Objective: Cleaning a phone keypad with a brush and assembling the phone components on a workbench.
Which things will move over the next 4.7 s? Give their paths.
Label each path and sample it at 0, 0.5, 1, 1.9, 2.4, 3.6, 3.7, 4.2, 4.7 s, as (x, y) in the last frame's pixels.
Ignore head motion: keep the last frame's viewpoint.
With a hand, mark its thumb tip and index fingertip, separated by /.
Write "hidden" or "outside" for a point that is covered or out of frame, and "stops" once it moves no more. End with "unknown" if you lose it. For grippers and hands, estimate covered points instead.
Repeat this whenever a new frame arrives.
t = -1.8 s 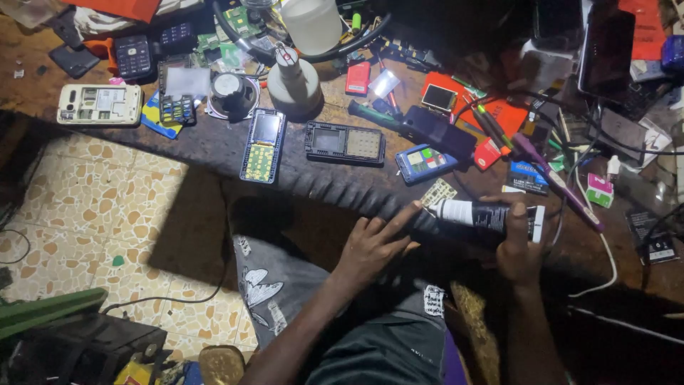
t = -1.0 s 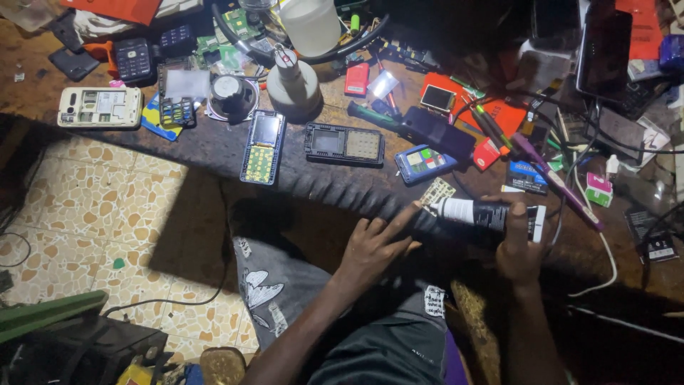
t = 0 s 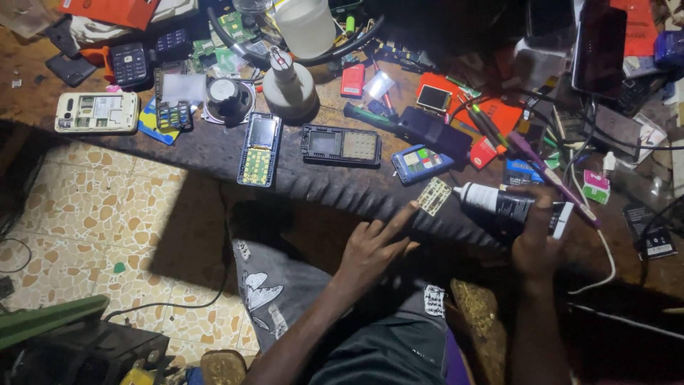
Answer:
black and white glue tube: (510, 205) (508, 204) (506, 202) (499, 196) (498, 197) (531, 233) (518, 226) (488, 213) (487, 213)
left hand: (416, 240)/(405, 240) (416, 243)/(401, 244) (416, 242)/(399, 247) (407, 241)/(392, 242) (407, 242)/(393, 244) (402, 236)/(396, 254) (407, 239)/(400, 247) (416, 241)/(402, 247) (418, 243)/(403, 248)
right hand: (548, 197)/(518, 196) (542, 197)/(516, 196) (538, 195)/(515, 194) (531, 188)/(505, 186) (530, 189)/(505, 188) (580, 233)/(534, 223) (563, 222)/(534, 215) (513, 203)/(485, 206) (511, 205)/(488, 207)

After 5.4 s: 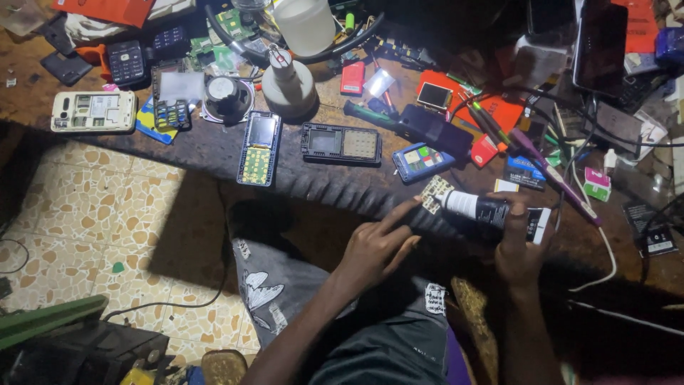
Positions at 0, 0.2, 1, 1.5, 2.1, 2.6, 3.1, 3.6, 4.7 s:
black and white glue tube: (491, 211) (501, 211) (507, 218) (527, 240) (490, 252) (488, 251) (486, 251) (489, 250) (501, 271)
small white glue cap: hidden hidden hidden (399, 238) (433, 250) (432, 245) (431, 246) (433, 246) (445, 253)
left hand: (418, 240)/(406, 245) (419, 241)/(407, 244) (415, 239)/(404, 245) (392, 221)/(410, 246) (440, 223)/(456, 253) (430, 219)/(454, 235) (429, 219)/(454, 234) (432, 220)/(457, 236) (445, 232)/(463, 251)
right hand: (508, 199)/(493, 208) (534, 204)/(500, 203) (541, 208)/(513, 207) (574, 231)/(530, 221) (528, 240)/(493, 235) (528, 237)/(495, 234) (525, 238)/(495, 236) (524, 238)/(498, 237) (544, 269)/(503, 260)

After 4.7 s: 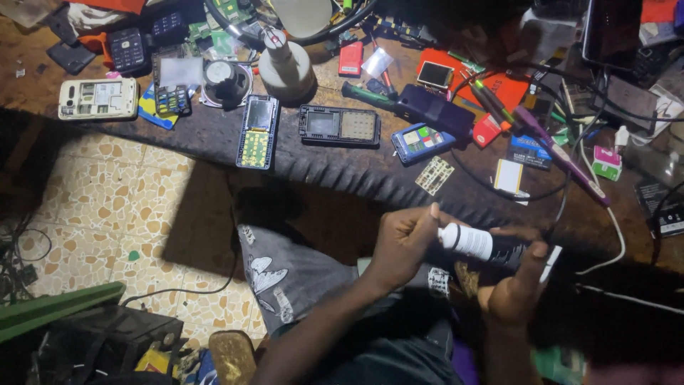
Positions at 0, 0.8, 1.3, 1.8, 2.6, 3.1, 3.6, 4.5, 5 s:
black and white glue tube: (497, 249) (464, 260) (451, 259) (494, 225) (549, 61) (550, 76) stops
white keypad membrane: (434, 175) (434, 175) (434, 175) (434, 175) (444, 176) (443, 182) (442, 204) (426, 234) (408, 251)
small white glue cap: (440, 232) hidden hidden (434, 246) (542, 114) (550, 122) stops
left hand: (439, 211)/(459, 230) (425, 259)/(415, 257) (416, 263)/(399, 260) (433, 267)/(412, 240) (447, 215)/(442, 181) (379, 210)/(379, 211) (387, 233)/(393, 241) (415, 242)/(414, 235) (383, 247)/(392, 244)
right hand: (543, 248)/(502, 241) (499, 242)/(464, 249) (485, 244)/(449, 261) (502, 218)/(493, 218) (542, 54)/(553, 75) (518, 182)/(517, 165) (447, 224)/(447, 216) (440, 239)/(434, 237) (444, 258)/(451, 249)

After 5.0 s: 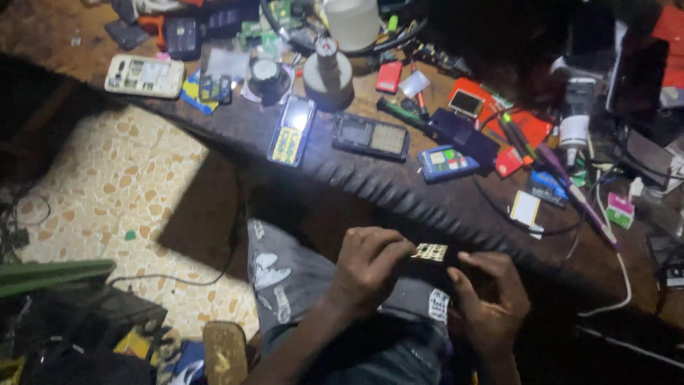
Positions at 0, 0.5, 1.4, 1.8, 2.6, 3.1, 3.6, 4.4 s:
white keypad membrane: (430, 252) (424, 251) (399, 253) (406, 232) (430, 159) (415, 247) stops
blue phone body with screen: (291, 130) (291, 130) (312, 174) (395, 224) (419, 221) (412, 219) (414, 226) (418, 227)
left hand: (399, 250)/(409, 247) (302, 173)/(282, 164) (332, 195)/(304, 158) (413, 253)/(406, 200) (434, 246)/(424, 196) (398, 223)/(416, 215) (410, 240)/(423, 223) (413, 244)/(427, 232)
right hand: (455, 268)/(464, 260) (437, 258)/(441, 253) (414, 250)/(415, 244) (432, 195)/(433, 197) (441, 160)/(450, 158) (427, 245)/(429, 250) (425, 246)/(428, 255) (429, 247)/(433, 259)

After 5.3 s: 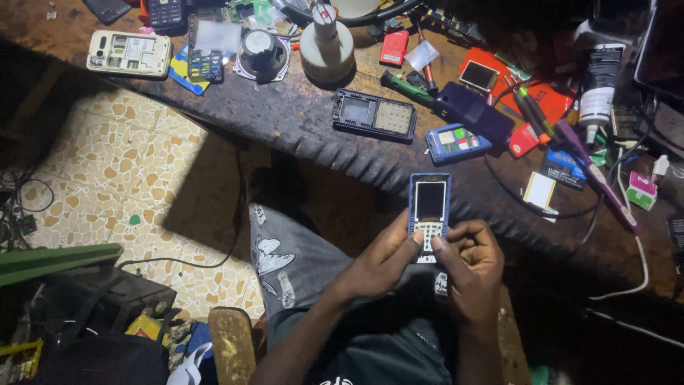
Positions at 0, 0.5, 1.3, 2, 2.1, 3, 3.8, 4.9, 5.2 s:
white keypad membrane: (427, 242) (431, 252) (440, 268) (434, 260) (431, 253) (445, 256) (452, 265) (460, 275) (459, 275)
blue phone body with screen: (429, 217) (432, 226) (445, 239) (437, 232) (433, 226) (448, 228) (457, 235) (467, 244) (466, 243)
left hand: (422, 233)/(439, 218) (425, 243)/(442, 227) (436, 255)/(445, 257) (432, 255)/(438, 240) (430, 247)/(438, 230) (442, 254)/(449, 234) (446, 280)/(456, 252) (442, 280)/(465, 262) (432, 270)/(468, 253)
right hand: (437, 241)/(451, 241) (445, 243)/(447, 235) (456, 254)/(453, 240) (450, 247)/(445, 234) (452, 251)/(446, 237) (456, 275)/(446, 251) (462, 284)/(454, 263) (468, 292)/(460, 256) (470, 294)/(459, 267)

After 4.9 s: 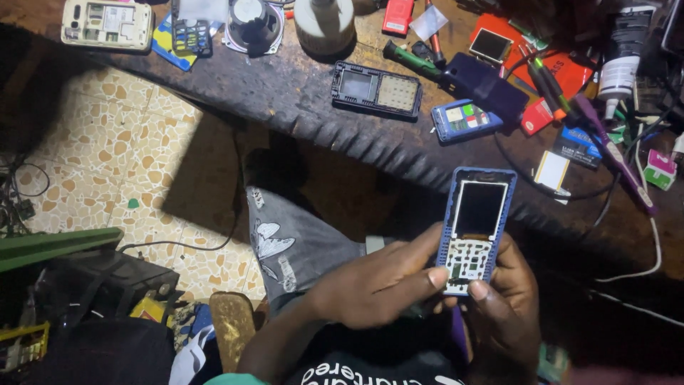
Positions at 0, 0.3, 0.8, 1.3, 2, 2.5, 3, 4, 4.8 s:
white keypad membrane: (466, 265) (466, 265) (469, 263) (467, 262) (455, 259) (452, 256) (446, 252) (418, 227) (404, 201)
blue phone body with screen: (474, 232) (473, 232) (478, 232) (475, 230) (466, 231) (460, 228) (454, 223) (422, 201) (407, 181)
left hand: (448, 273)/(471, 252) (437, 263)/(475, 242) (456, 275)/(471, 257) (457, 263)/(458, 255) (451, 256)/(448, 255) (448, 248)/(444, 252) (443, 243)/(446, 247) (412, 217)/(425, 221) (402, 192)/(411, 199)
right hand: (474, 283)/(465, 243) (476, 285)/(465, 255) (474, 282)/(467, 247) (464, 278)/(463, 243) (470, 241)/(449, 240) (468, 241)/(446, 232) (461, 234)/(440, 232) (544, 211)/(516, 236) (616, 165)/(625, 153)

